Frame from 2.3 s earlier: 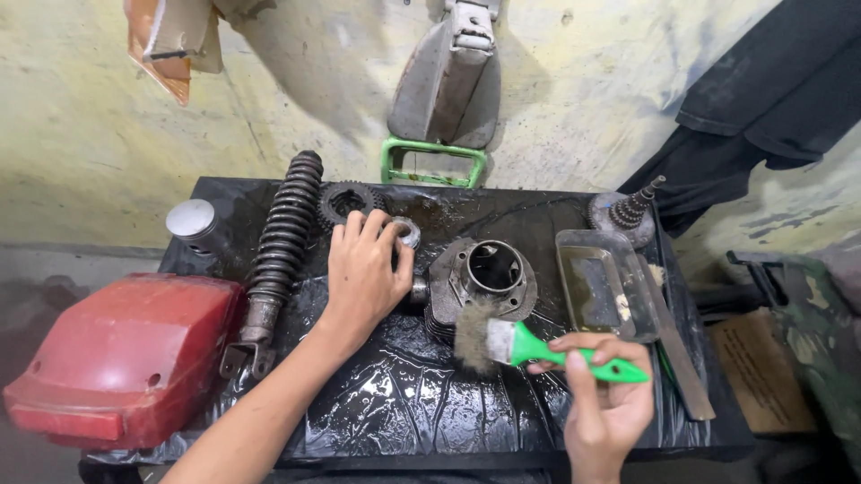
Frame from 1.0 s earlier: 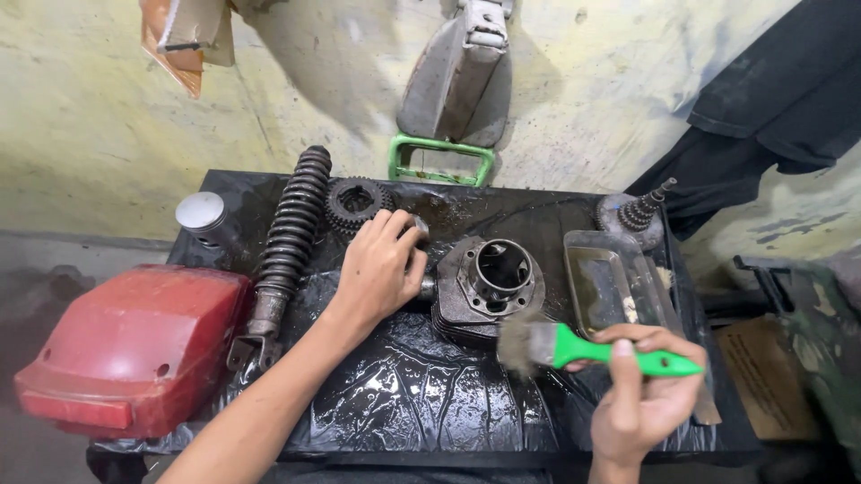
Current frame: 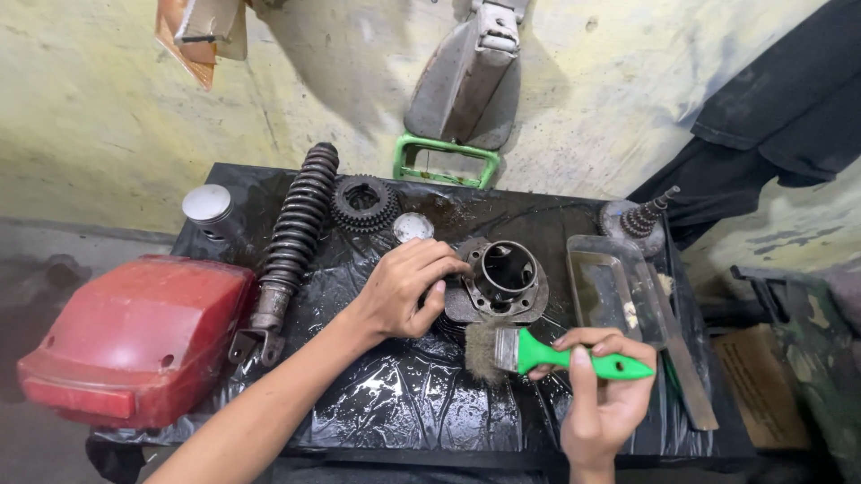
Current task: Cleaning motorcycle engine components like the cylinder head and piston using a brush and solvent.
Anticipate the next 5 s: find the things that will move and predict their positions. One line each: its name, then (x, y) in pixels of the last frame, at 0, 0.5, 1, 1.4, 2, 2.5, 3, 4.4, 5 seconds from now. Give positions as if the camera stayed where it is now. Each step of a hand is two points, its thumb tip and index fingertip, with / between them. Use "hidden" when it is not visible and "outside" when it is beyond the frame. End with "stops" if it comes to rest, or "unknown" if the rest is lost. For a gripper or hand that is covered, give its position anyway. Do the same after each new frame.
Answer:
green-handled paintbrush: (549, 355) (570, 352) (600, 356) (582, 372) (583, 333) (585, 303) (570, 347) (597, 337) (611, 291)
dirty dark-sided piston: (413, 230) (413, 230) (413, 230) (413, 230) (413, 230) (413, 230) (431, 211) (434, 205) (492, 246)
finned engine cylinder block: (495, 286) (495, 285) (492, 291) (490, 291) (493, 283) (493, 285) (509, 300) stops
left hand: (443, 284)/(466, 274) (446, 284)/(469, 272) (435, 262)/(451, 236) (438, 264)/(453, 234) (470, 312)/(476, 273) (495, 357)/(507, 303) (435, 197)/(459, 188) (454, 224)/(415, 179) (497, 277)/(486, 215)
right hand: (579, 353)/(602, 352) (602, 343)/(629, 344) (637, 347)/(664, 355) (608, 370)/(633, 382) (591, 345)/(615, 354) (595, 313)/(613, 322) (602, 345)/(628, 348) (632, 337)/(655, 343) (652, 297)/(692, 302)

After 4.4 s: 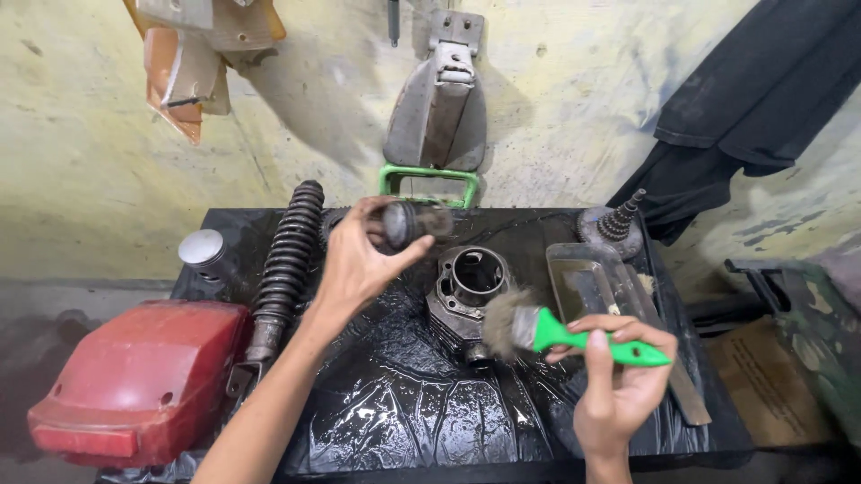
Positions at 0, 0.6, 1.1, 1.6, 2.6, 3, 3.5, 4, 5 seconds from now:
green-handled paintbrush: (568, 337) (566, 291) (571, 190) (583, 137) (591, 132) (563, 155) (615, 127) (587, 144) (569, 173)
dirty dark-sided piston: (408, 226) (459, 260) (467, 262) (471, 230) (464, 195) (453, 190) (459, 177) (451, 172) (455, 210)
left hand: (428, 243)/(392, 204) (471, 288)/(455, 231) (480, 292)/(461, 231) (478, 259)/(452, 199) (465, 241)/(459, 160) (459, 234)/(455, 154) (470, 225)/(455, 140) (454, 217)/(453, 132) (462, 261)/(465, 179)
right hand: (600, 334)/(621, 338) (602, 293)/(637, 294) (598, 148)/(622, 132) (615, 85)/(636, 60) (630, 98)/(674, 71) (591, 131)/(621, 108) (659, 90)/(702, 75) (632, 105)/(680, 85) (600, 132)/(641, 113)

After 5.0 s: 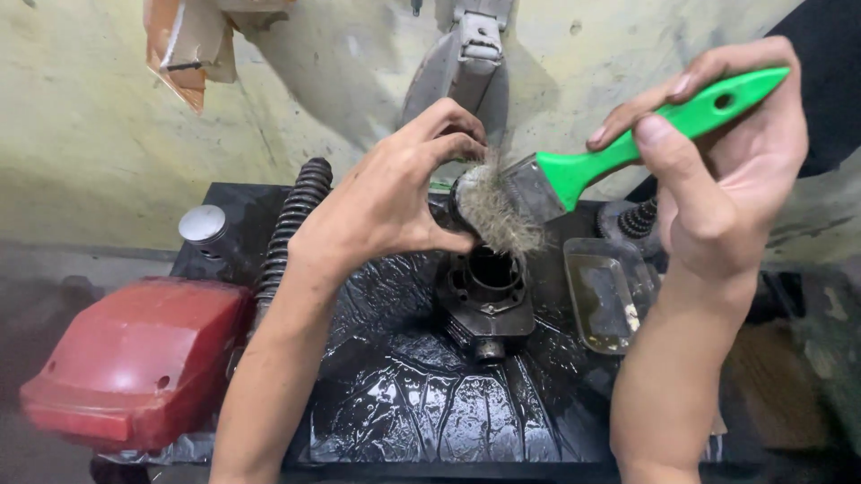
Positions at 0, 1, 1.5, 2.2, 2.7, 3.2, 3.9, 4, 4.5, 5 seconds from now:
green-handled paintbrush: (603, 161) (646, 149) (635, 108) (613, 99) (599, 119) (605, 91) (575, 116) (587, 119) (565, 147) (567, 147)
dirty dark-sided piston: (472, 198) (478, 197) (457, 155) (451, 131) (455, 131) (440, 108) (410, 104) (413, 106) (404, 112) (414, 114)
left hand: (474, 252)/(483, 164) (474, 247)/(477, 162) (471, 186)/(456, 125) (469, 160)/(445, 97) (473, 167)/(450, 91) (462, 111)/(387, 56) (434, 87)/(376, 74) (430, 87)/(380, 81) (427, 93)/(386, 74) (435, 91)/(402, 90)
right hand: (644, 115)/(694, 94) (697, 92)/(738, 79) (690, 64)/(733, 53) (664, 68)/(691, 65) (632, 83)/(654, 75) (662, 59)/(691, 54) (609, 78)/(650, 80) (621, 77)/(671, 87) (566, 130)/(641, 99) (587, 150)/(595, 157)

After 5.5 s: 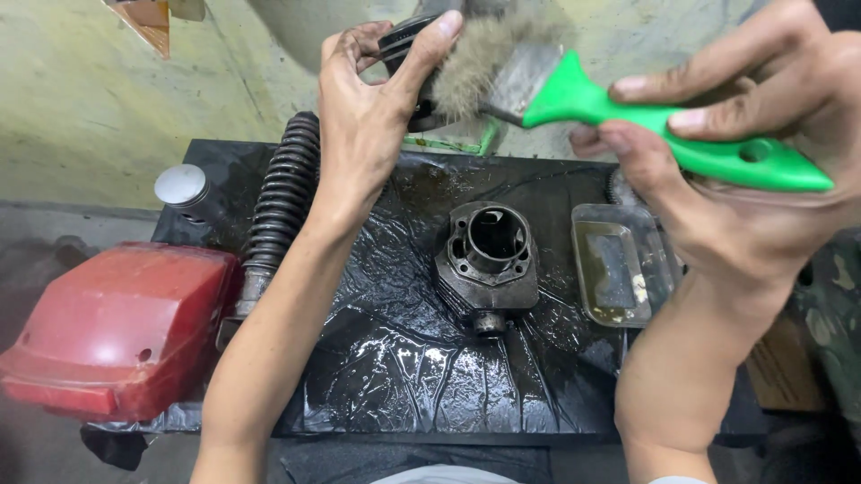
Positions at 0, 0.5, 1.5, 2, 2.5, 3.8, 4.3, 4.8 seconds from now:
green-handled paintbrush: (612, 110) (559, 171) (657, 39) (664, 42) (629, 65) (652, 61) (640, 64) (520, 190)
dirty dark-sided piston: (417, 65) (434, 66) (461, 78) (457, 80) (464, 92) (468, 95) (466, 97) (446, 83)
left hand: (442, 31)/(397, 26) (431, 13)/(452, 16) (454, 36)/(450, 23) (454, 37)/(450, 24) (471, 53)/(453, 30) (478, 64)/(457, 33) (481, 67)/(458, 40) (464, 53)/(438, 32)
right hand: (621, 102)/(654, 124) (556, 201)/(588, 193) (712, 3)/outside (731, 3)/outside (681, 22)/outside (719, 13)/outside (698, 12)/outside (516, 172)/(514, 152)

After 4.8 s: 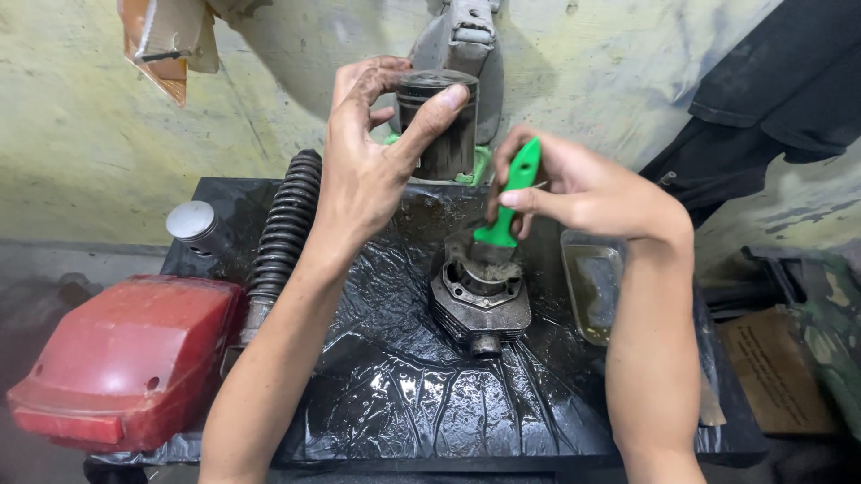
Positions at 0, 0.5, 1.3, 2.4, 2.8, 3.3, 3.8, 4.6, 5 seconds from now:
green-handled paintbrush: (509, 215) (502, 228) (491, 245) (528, 259) (513, 270) (546, 244) (560, 211) (557, 204) (561, 223)
left hand: (451, 99)/(429, 82) (452, 99)/(426, 79) (452, 100)/(423, 78) (452, 99)/(421, 73) (451, 100)/(417, 76) (447, 96)/(413, 66) (450, 99)/(418, 72) (476, 125)/(434, 87) (474, 123)/(430, 83)
right hand: (503, 199)/(501, 181) (503, 208)/(495, 205) (489, 232)/(477, 242) (505, 229)/(513, 248) (504, 243)/(501, 262) (529, 204)/(529, 219) (565, 172)/(555, 178) (557, 167)/(548, 171) (556, 177)/(549, 186)

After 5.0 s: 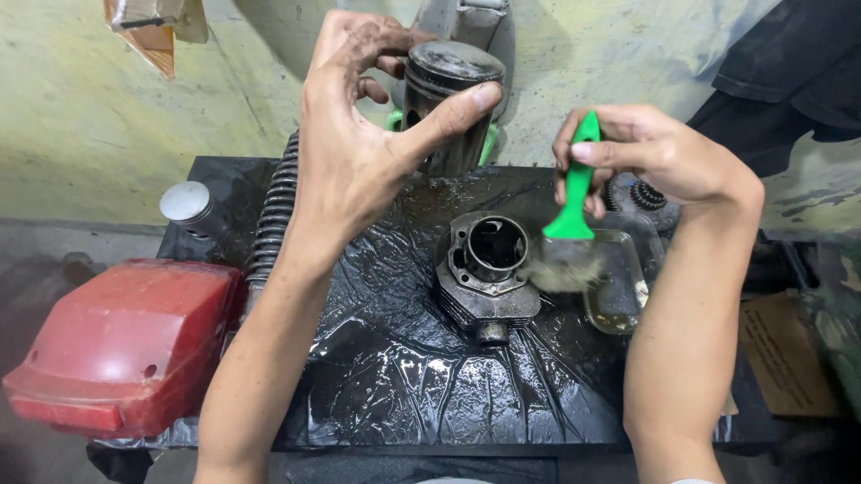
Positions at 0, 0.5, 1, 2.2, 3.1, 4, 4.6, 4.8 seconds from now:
green-handled paintbrush: (574, 204) (558, 178) (482, 173) (476, 177) (507, 152) (624, 83) (638, 97) (632, 90)
left hand: (485, 93)/(436, 48) (491, 93)/(441, 46) (483, 92)/(443, 41) (486, 87)/(433, 45) (487, 98)/(440, 50) (482, 94)/(438, 49) (491, 95)/(449, 61) (482, 90)/(434, 54)
right hand: (572, 155)/(562, 165) (556, 135)/(552, 138) (509, 132)/(496, 129) (489, 132)/(481, 117) (525, 100)/(526, 98) (728, 8)/(706, 11) (749, 4)/(734, 5) (736, 8)/outside

